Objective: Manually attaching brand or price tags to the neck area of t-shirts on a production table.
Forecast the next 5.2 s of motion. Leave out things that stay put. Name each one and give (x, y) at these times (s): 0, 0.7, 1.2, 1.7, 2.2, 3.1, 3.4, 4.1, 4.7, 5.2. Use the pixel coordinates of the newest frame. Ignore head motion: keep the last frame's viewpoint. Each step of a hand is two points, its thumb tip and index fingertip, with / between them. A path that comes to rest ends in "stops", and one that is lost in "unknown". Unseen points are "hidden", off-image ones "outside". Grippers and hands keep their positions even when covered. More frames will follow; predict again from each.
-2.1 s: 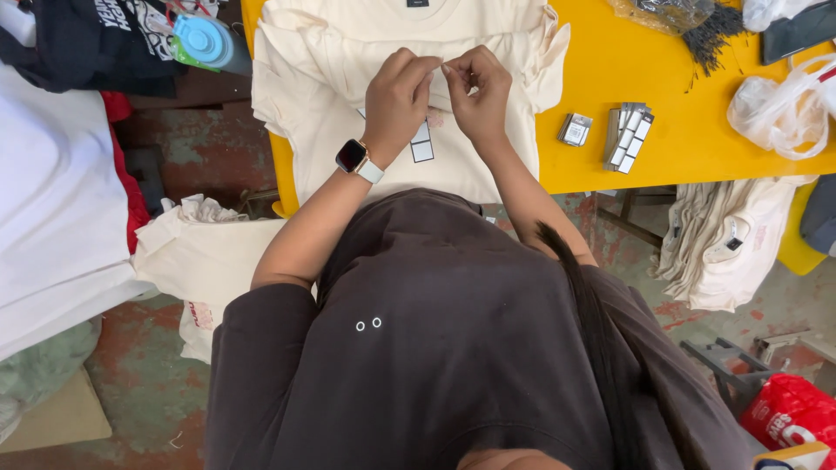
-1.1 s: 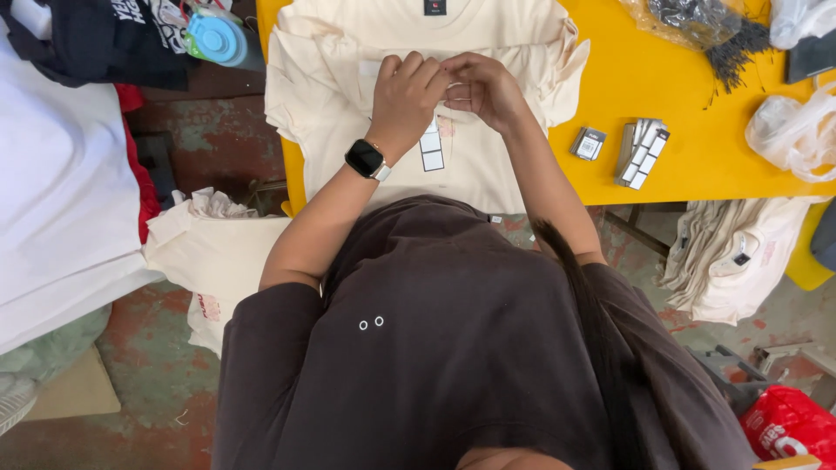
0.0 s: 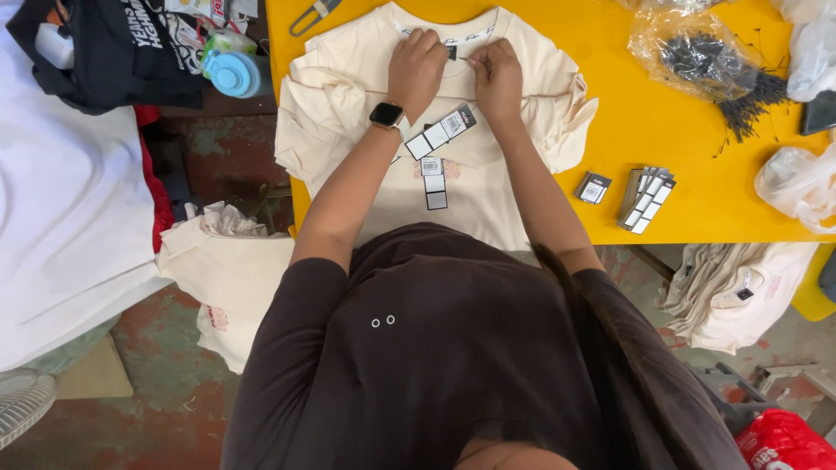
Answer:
cream t-shirt: (438, 89) (438, 89) (438, 89) (427, 78) (426, 92) (435, 87) (439, 97) (448, 118) stops
black and white hang tag: (440, 132) (440, 132) (465, 117) (443, 130) (446, 111) (453, 106) (457, 99) (453, 185) stops
left hand: (439, 54)/(439, 64) (442, 61)/(445, 58) (473, 138)/(481, 142) (447, 97)/(450, 99) (428, 61)/(431, 64) (441, 86)/(444, 88) (446, 78)/(449, 81) (410, 134)/(409, 138) (601, 207)/(596, 190) (626, 205)/(615, 213)
right hand: (474, 58)/(473, 62) (464, 59)/(464, 40) (462, 64)/(464, 37) (430, 33)/(429, 31) (440, 49)/(432, 50) (468, 49)/(458, 22) unknown

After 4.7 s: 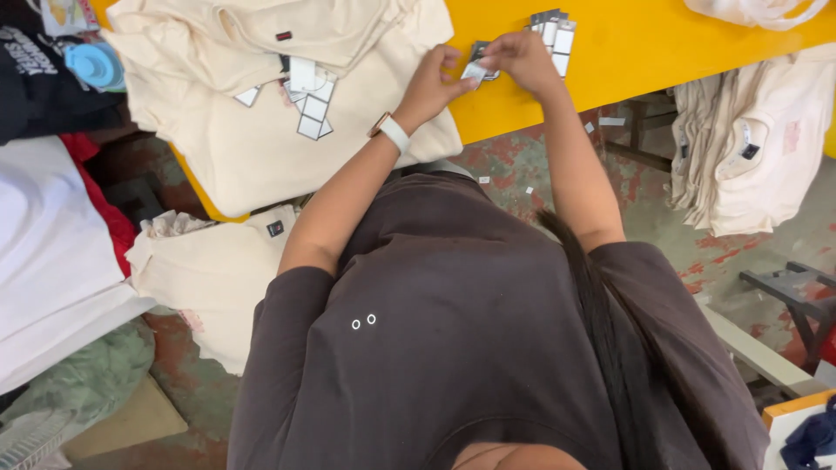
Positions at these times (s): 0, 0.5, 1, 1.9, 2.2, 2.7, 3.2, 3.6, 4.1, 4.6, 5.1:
black and white hang tag: (562, 48) (562, 62) (485, 56) (473, 46) (468, 41) (329, 53) (244, 53) (267, 90) (274, 24) (279, 43) (279, 43)
left hand: (469, 78)/(457, 62) (497, 67)/(487, 79) (497, 36)/(493, 12) (509, 19)/(516, 25) (474, 20)/(464, 16) (326, 24)/(314, 1) (242, 47)/(246, 27) (238, 67)/(253, 70) (264, 23)/(268, 2) outside outside
right hand: (483, 58)/(485, 56) (561, 39)/(573, 38) outside outside outside (346, 18)/(348, 26) (259, 35)/(263, 47) (276, 54)/(260, 53) outside outside outside

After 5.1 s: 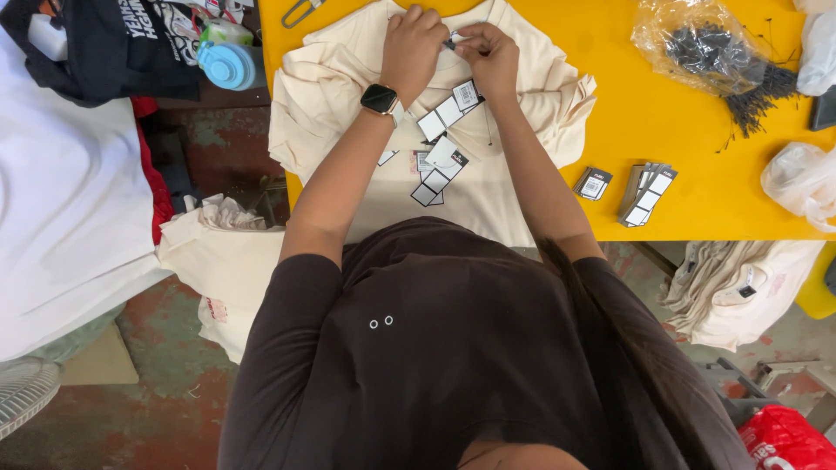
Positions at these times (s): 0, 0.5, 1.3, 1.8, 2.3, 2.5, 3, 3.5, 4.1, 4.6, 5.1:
black and white hang tag: (449, 110) (449, 110) (444, 90) (447, 68) (447, 89) (449, 91) (448, 94) (445, 102) (447, 103) (446, 103) (457, 178)
left hand: (436, 38)/(438, 46) (438, 44)/(442, 47) (474, 106)/(490, 109) (487, 61)/(496, 61) (436, 34)/(435, 34) (430, 33)/(435, 36) (436, 36)/(445, 43) (440, 54)/(448, 61) (438, 59)/(443, 62) (446, 59)/(450, 68) (392, 82)/(395, 80)
right hand: (456, 47)/(458, 31) (464, 59)/(474, 38) (416, 27)/(414, 26) (424, 6)/(419, 6) (442, 11)/(441, 11) (452, 20)/(448, 21) (449, 21)/(445, 29) (453, 41)/(442, 34) (445, 45)/(439, 40) (452, 54)/(449, 52) (512, 18)/(512, 8)

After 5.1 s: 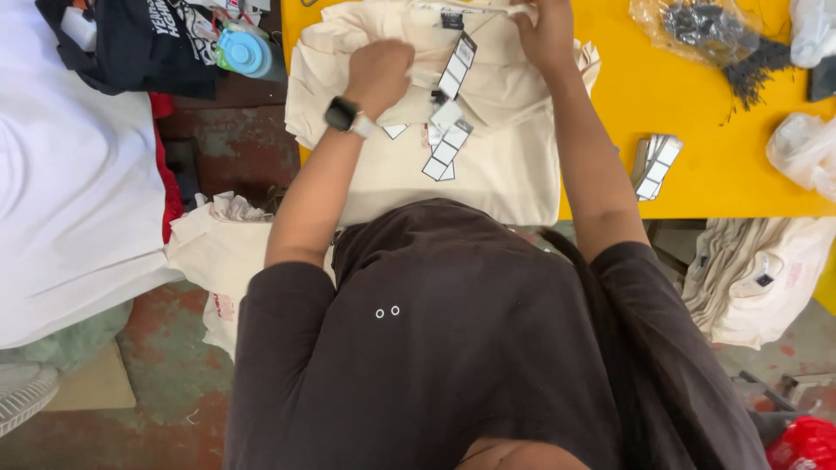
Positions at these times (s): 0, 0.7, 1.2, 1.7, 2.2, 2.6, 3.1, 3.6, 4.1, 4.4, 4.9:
cream t-shirt: (441, 63) (453, 98) (453, 97) (453, 97) (453, 97) (453, 97) (453, 97) (453, 97) (453, 97) (453, 97) hidden
black and white hang tag: (658, 167) (658, 167) (658, 167) (658, 167) (674, 179) (677, 185) (595, 171) (658, 203) (640, 190) (595, 200) (510, 179)
left hand: (400, 75)/(403, 72) (388, 153)/(397, 123) (565, 192)/(576, 189) (614, 184)/(609, 184) (621, 179)/(613, 179) (688, 164)/(681, 160) (603, 151)/(606, 126) (671, 179)/(664, 173) (647, 165)/(642, 161) (603, 176)/(596, 172) (508, 154)/(516, 133)
right hand: (515, 11)/(515, 1) (593, 157)/(593, 148) (610, 142)/(617, 136) (688, 146)/(700, 138) (698, 153)/(699, 149) (725, 131)/(719, 133) (743, 101)/(744, 113) (786, 123)/(791, 137) (653, 176)/(641, 159) (630, 118)/(635, 113) (545, 159)/(544, 165)

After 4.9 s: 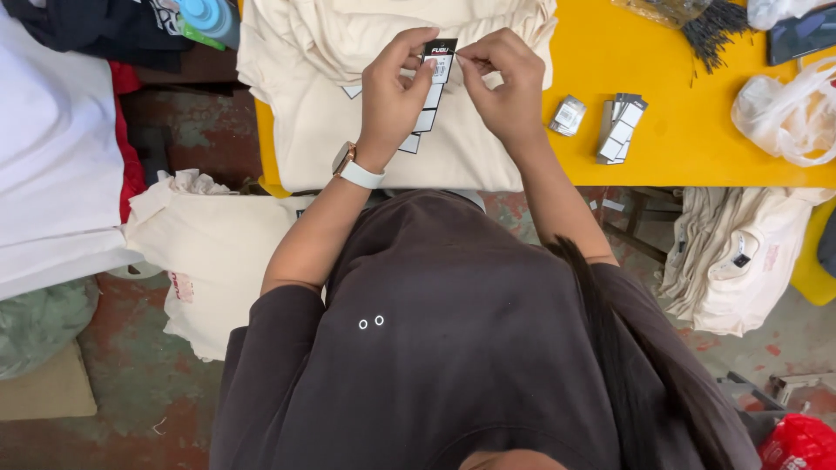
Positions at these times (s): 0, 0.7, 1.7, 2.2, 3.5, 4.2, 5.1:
black and white hang tag: (432, 84) (372, 41) (364, 14) outside stops
left hand: (432, 63)/(435, 33) (390, 52)/(392, 34) (387, 24)/(381, 4) (380, 3)/(385, 4) outside outside (375, 10)/outside
right hand: (462, 55)/(461, 60) (411, 41)/(412, 44) outside (412, 14)/outside (418, 2)/outside outside (409, 1)/outside

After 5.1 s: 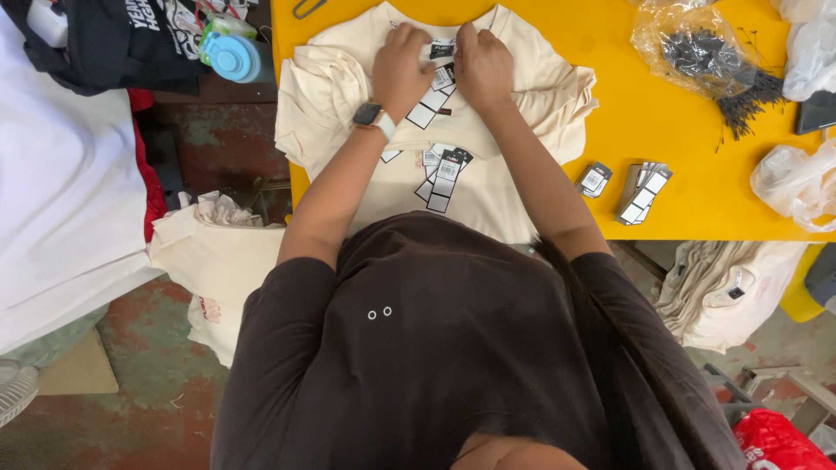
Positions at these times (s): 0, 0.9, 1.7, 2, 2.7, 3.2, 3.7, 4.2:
left hand: (430, 64)/(429, 43) (430, 65)/(429, 52) (438, 68)/(432, 49) (429, 64)/(425, 59) (430, 57)/(428, 52) (431, 49)/(433, 46) (410, 50)/(425, 40) (489, 65)/(494, 70)
right hand: (466, 56)/(466, 44) (472, 59)/(459, 57) (467, 52)/(456, 36) (457, 55)/(450, 43) (462, 58)/(456, 54) (462, 56)/(458, 47) (434, 50)/(422, 35) (440, 32)/(438, 28)

